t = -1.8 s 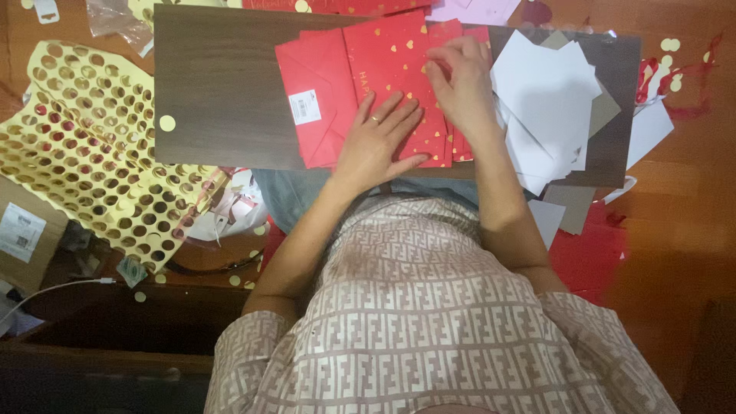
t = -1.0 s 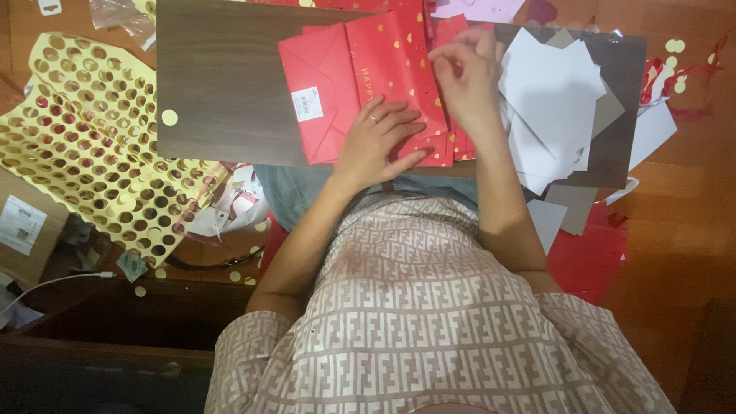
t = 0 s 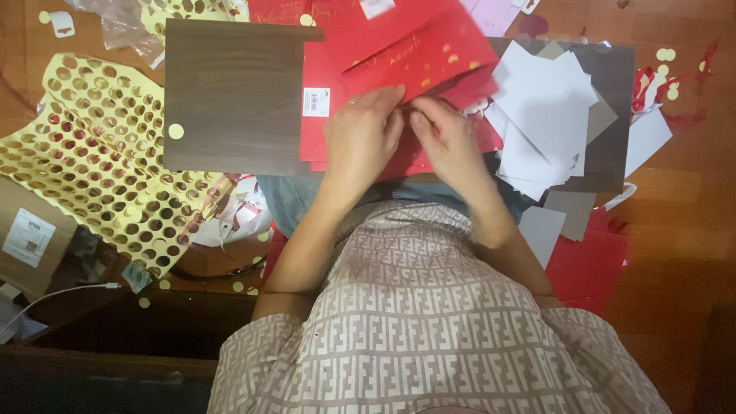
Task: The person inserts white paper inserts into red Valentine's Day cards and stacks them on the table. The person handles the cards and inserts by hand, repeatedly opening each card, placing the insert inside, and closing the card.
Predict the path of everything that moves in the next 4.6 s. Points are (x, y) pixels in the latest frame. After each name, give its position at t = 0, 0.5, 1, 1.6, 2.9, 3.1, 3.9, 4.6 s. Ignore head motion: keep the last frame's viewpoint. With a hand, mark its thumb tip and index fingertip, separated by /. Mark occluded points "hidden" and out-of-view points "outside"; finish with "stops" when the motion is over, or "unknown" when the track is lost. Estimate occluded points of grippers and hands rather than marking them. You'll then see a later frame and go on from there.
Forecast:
red Valentine's paper bag with gold hearts: (405, 48) (435, 60) (409, 74) (436, 89) (452, 71) (449, 73) (428, 90) (419, 92)
white card insert with grey back: (544, 100) (544, 100) (544, 100) (544, 100) (506, 68) (441, 67) hidden hidden
left hand: (396, 111)/(399, 91) (425, 120)/(435, 107) (396, 134)/(426, 102) (363, 59)/(384, 48) (370, 59)/(418, 7) (360, 67)/(414, 8) (433, 90)/(470, 31) (376, 87)/(416, 25)
right hand: (415, 116)/(410, 103) (421, 103)/(421, 91) (390, 72)/(392, 50) (612, 60)/(606, 58) (564, 76)/(577, 58) (533, 58)/(528, 50) (430, 83)/(426, 78) (395, 88)/(392, 79)

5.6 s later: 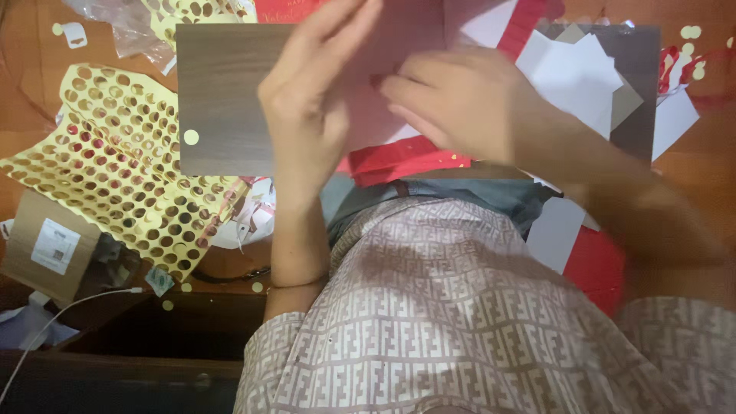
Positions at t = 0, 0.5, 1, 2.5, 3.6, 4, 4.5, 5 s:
red Valentine's paper bag with gold hearts: (420, 69) (435, 80) (426, 54) (425, 55) (419, 58) (433, 54) (439, 57) (439, 61)
left hand: (329, 81)/(364, 15) (316, 69)/outside (280, 6)/(323, 2) (337, 42)/(349, 55) (362, 53)/(352, 46) (350, 59)/(356, 38) (383, 55)/(361, 9) (380, 48)/outside
right hand: (404, 111)/(398, 93) (479, 145)/(573, 6) (478, 79)/(497, 26) (481, 47)/(478, 38) (513, 56)/(495, 24) (516, 70)/(498, 38) (501, 64)/(497, 54) (511, 62)/(498, 68)

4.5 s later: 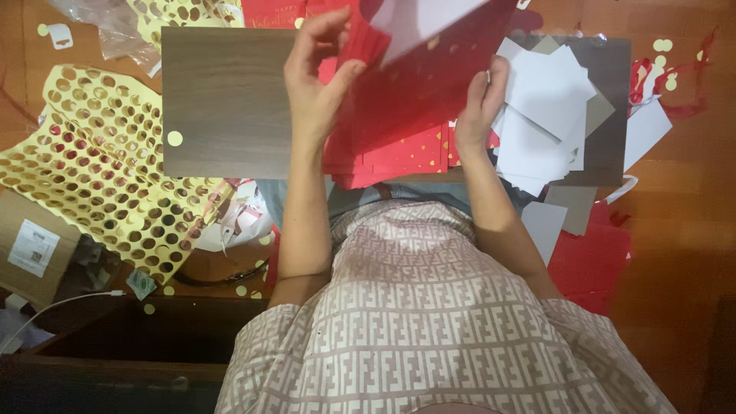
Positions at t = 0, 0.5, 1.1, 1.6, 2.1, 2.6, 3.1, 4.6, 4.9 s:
red Valentine's paper bag with gold hearts: (420, 67) (420, 71) (419, 54) (393, 21) (382, 27) (397, 34) (401, 53) (383, 86) (379, 82)
left hand: (364, 64)/(342, 18) (362, 56)/(326, 4) (368, 25)/(356, 6) outside/(285, 21) (290, 16)/(288, 39) (310, 19)/outside (348, 44)/(355, 43) (411, 99)/(388, 56) (404, 93)/(380, 52)
right hand: (479, 75)/(476, 65) (489, 73)/(477, 79) (501, 57)/(510, 42) (464, 75)/(473, 45) (472, 55)/(472, 82) (451, 93)/(446, 112) (397, 140)/(396, 141) (426, 99)/(454, 62) (422, 108)/(443, 67)

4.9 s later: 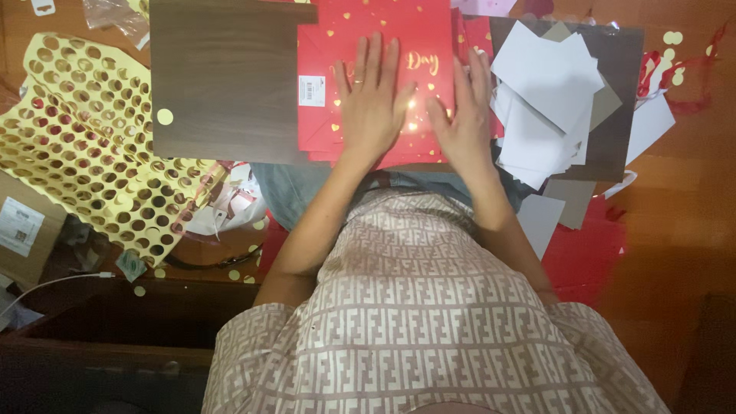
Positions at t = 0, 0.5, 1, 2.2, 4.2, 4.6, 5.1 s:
red Valentine's paper bag with gold hearts: (385, 71) (380, 35) hidden hidden hidden hidden hidden
red Valentine's paper bag with gold hearts and hang tab: (371, 94) (371, 94) (371, 94) (357, 82) (416, 32) (444, 27) (485, 42)
left hand: (412, 85)/(388, 39) (401, 93)/(378, 50) (412, 91)/(399, 53) (407, 100)/(401, 99) (349, 15)/outside (377, 43)/outside (365, 46)/outside
right hand: (430, 101)/(455, 58) (444, 39)/outside unknown

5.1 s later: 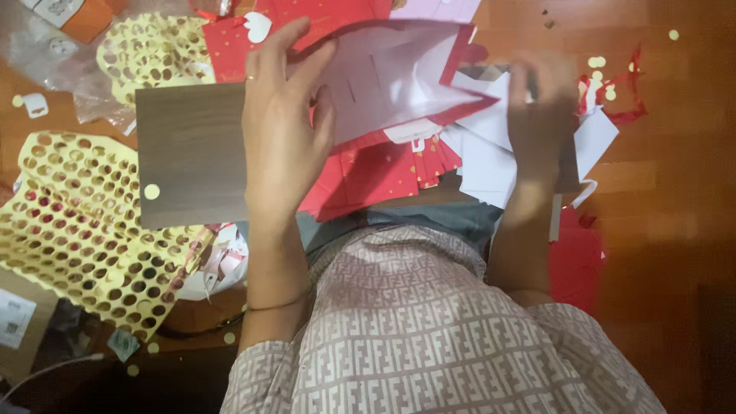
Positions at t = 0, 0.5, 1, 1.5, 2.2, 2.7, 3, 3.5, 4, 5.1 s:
red Valentine's paper bag with gold hearts and hang tab: (385, 80) (437, 102) (437, 100) (382, 104) (337, 101) (356, 78) (360, 78) (377, 93) (369, 90) (353, 90)
white card insert: (506, 113) (519, 123) (521, 124) (467, 48) (252, 124) (258, 104) (342, 64) hidden hidden hidden
left hand: (316, 97)/(326, 46) (364, 105)/(386, 62) (363, 106)/(389, 57) (340, 123)/(350, 74) (319, 126)/(302, 67) (286, 117)/(281, 49) (298, 126)/(296, 52) (341, 137)/(352, 65) (319, 128)/(319, 58) (294, 113)/(213, 55)
right hand: (513, 70)/(519, 55) (471, 128)/(485, 98) (481, 118)/(480, 108) (484, 94)/(501, 86) (340, 104)/(315, 24) (414, 53)/(406, 50) (431, 77)/(422, 69) (351, 132)/(319, 109) (331, 99)/(321, 80) (414, 108)/(436, 32)

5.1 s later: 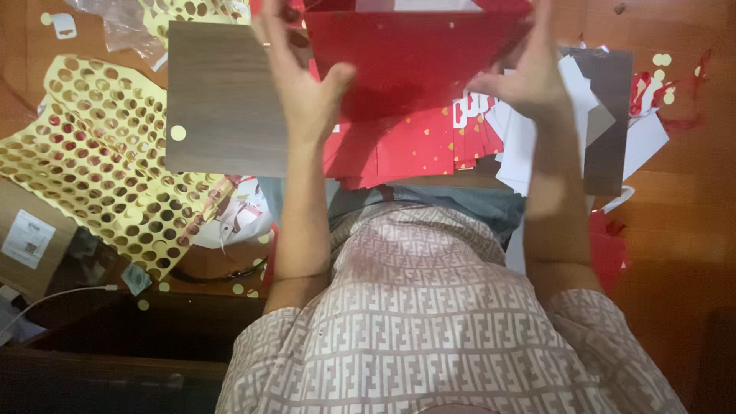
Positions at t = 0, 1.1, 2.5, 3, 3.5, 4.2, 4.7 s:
red Valentine's paper bag with gold hearts and hang tab: (414, 55) (405, 55) hidden (404, 20) (404, 20) hidden hidden
red Valentine's paper bag with gold hearts and hang tab: (388, 121) (388, 121) (388, 121) (390, 115) (383, 98) (418, 57) (415, 61)
left hand: (352, 70)/outside (337, 60)/(330, 27) (433, 114)/(417, 64) (457, 148)/(436, 84) (431, 134)/(430, 99) (413, 104)/(422, 89) (410, 70)/(435, 37)
right hand: (472, 85)/(512, 3) (444, 80)/(461, 40) unknown

